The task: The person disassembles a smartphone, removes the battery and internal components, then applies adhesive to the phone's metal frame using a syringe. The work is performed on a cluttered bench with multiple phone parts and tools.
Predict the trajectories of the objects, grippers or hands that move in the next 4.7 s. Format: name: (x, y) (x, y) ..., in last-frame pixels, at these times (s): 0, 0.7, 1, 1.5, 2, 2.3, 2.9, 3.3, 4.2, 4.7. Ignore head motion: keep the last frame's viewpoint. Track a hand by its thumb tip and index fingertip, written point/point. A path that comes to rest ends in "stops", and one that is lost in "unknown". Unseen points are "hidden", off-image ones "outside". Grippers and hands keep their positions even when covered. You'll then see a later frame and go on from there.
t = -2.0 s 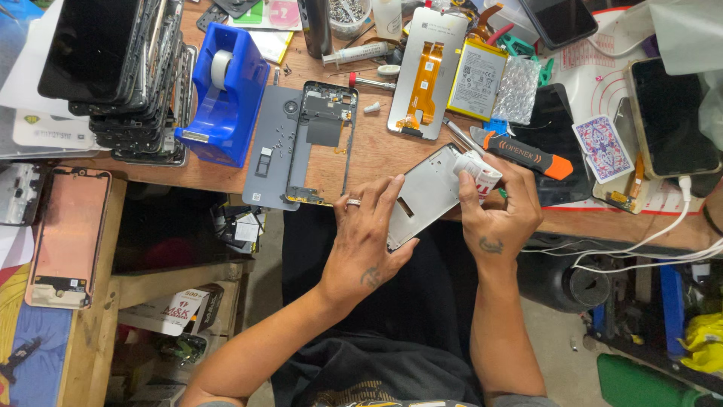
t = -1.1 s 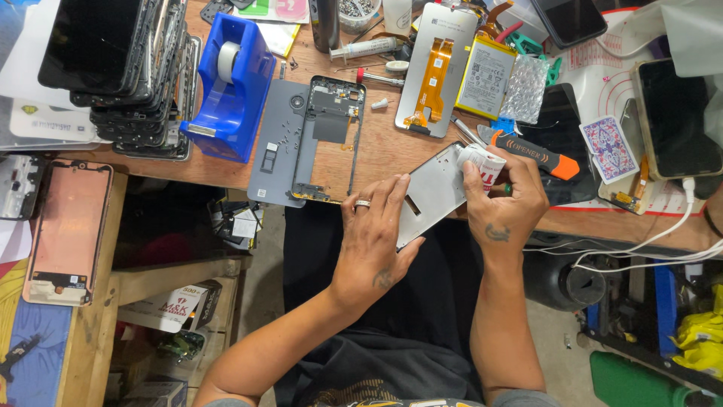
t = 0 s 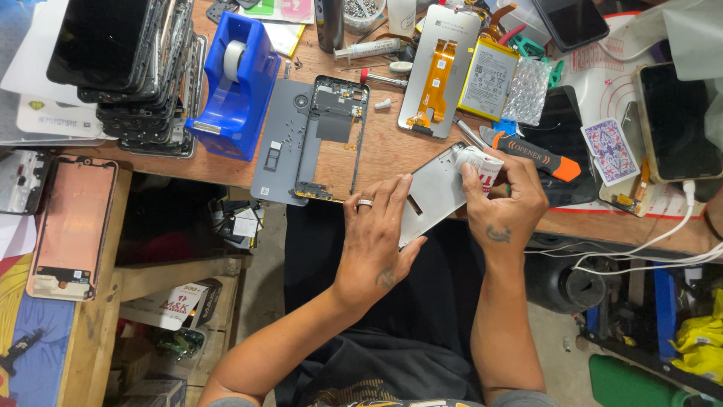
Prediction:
white adhesive tube with red lettering: (481, 166) (480, 166) (480, 167) (476, 170) (478, 169) (474, 172) (475, 172) (469, 175) (467, 175) (464, 177)
right hand: (466, 165)/(486, 149) (465, 165)/(486, 149) (465, 166)/(485, 149) (461, 170)/(482, 153) (463, 169)/(482, 153) (460, 172)/(479, 156) (459, 171)/(479, 155) (456, 175)/(475, 159) (453, 176)/(472, 160) (449, 178)/(468, 162)

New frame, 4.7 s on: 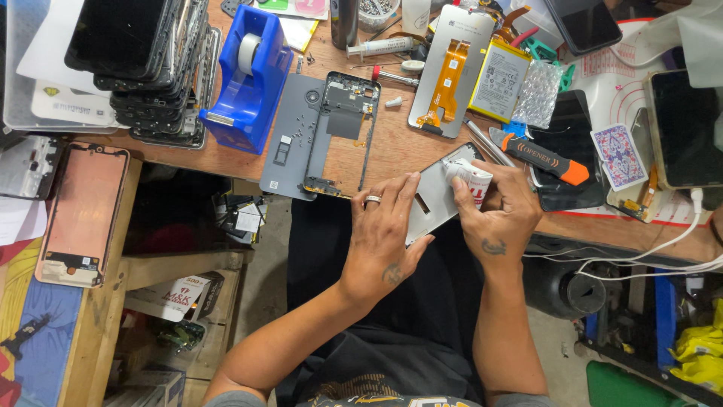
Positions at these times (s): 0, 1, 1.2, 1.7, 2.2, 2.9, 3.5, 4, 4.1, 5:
silver metal phone frame: (437, 193) (436, 194) (436, 194) (437, 194) (436, 194) (437, 194) (437, 194) (452, 189) stops
white adhesive tube with red lettering: (471, 177) (466, 182) (465, 182) (462, 185) (464, 184) (460, 187) (453, 191) (485, 191) (482, 192) (430, 195)
left hand: (430, 243)/(414, 175) (431, 242)/(414, 175) (431, 242)/(415, 174) (431, 242)/(415, 174) (431, 242)/(416, 174) (431, 243)/(416, 174) (432, 242)/(415, 175) (435, 236)/(431, 159) (430, 241)/(422, 166) (426, 234)/(361, 162)
right hand: (456, 179)/(476, 163) (451, 184)/(471, 166) (451, 183)/(470, 167) (448, 187)/(467, 168) (448, 185)/(467, 168) (444, 190)/(462, 171) (442, 194)/(460, 173) (473, 197)/(496, 178) (469, 196)/(493, 179) (423, 207)/(434, 177)

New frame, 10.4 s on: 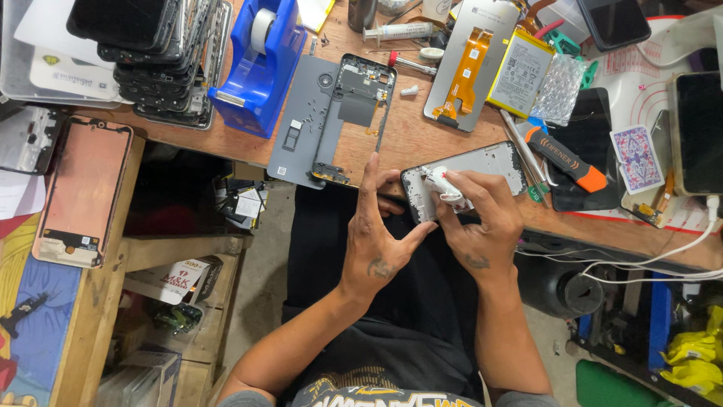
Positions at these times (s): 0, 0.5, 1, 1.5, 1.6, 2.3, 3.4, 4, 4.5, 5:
white adhesive tube with red lettering: (445, 187) (445, 186) (450, 186) (455, 184) (450, 185) (456, 183) (459, 184) (462, 183) (466, 181) (461, 184)
right hand: (436, 197)/(451, 172) (436, 195)/(452, 172) (439, 194)/(456, 170) (444, 194)/(461, 171) (442, 195)/(458, 172) (447, 192)/(461, 170) (450, 190)/(464, 169) stops

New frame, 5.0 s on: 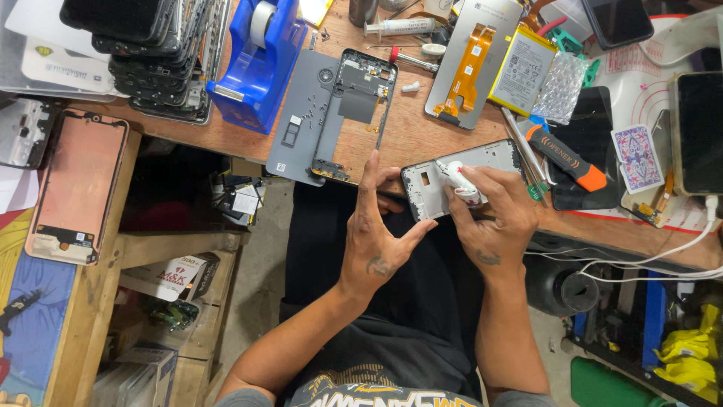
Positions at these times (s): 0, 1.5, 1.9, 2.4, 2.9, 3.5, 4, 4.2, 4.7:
white adhesive tube with red lettering: (461, 182) (471, 179) (474, 179) (478, 178) (475, 179) (482, 176) (491, 173) (480, 177) (486, 176)
right hand: (451, 188)/(468, 166) (461, 186)/(477, 164) (463, 185)/(480, 165) (468, 182)/(485, 162) (464, 183)/(481, 162) (469, 181)/(488, 162) (476, 179)/(497, 159) (471, 182)/(490, 163) (473, 181)/(492, 162)

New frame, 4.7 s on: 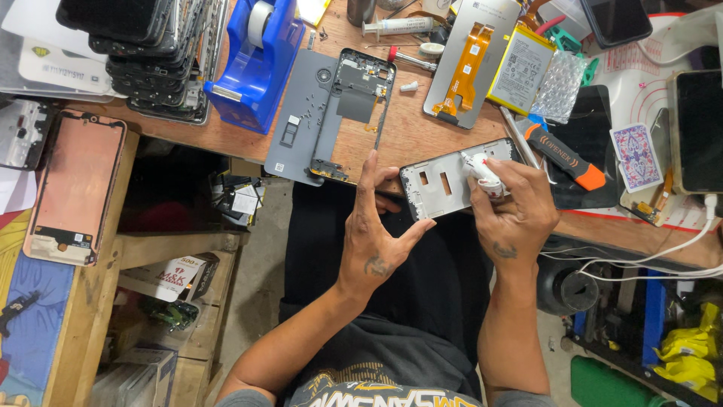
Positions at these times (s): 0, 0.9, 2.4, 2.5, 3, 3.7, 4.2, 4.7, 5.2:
white adhesive tube with red lettering: (485, 175) (493, 172) (473, 179) (462, 179) (447, 184) (446, 185) (446, 184) stops
left hand: (432, 225)/(369, 150) (432, 226)/(368, 150) (417, 211)/(376, 151) (415, 211)/(374, 149) (411, 207)/(368, 145) stops
right hand: (472, 180)/(491, 162) (480, 177)/(502, 160) (467, 192)/(481, 159) (456, 191)/(463, 159) (448, 198)/(441, 168) (450, 197)/(438, 168) (448, 200)/(439, 168) stops

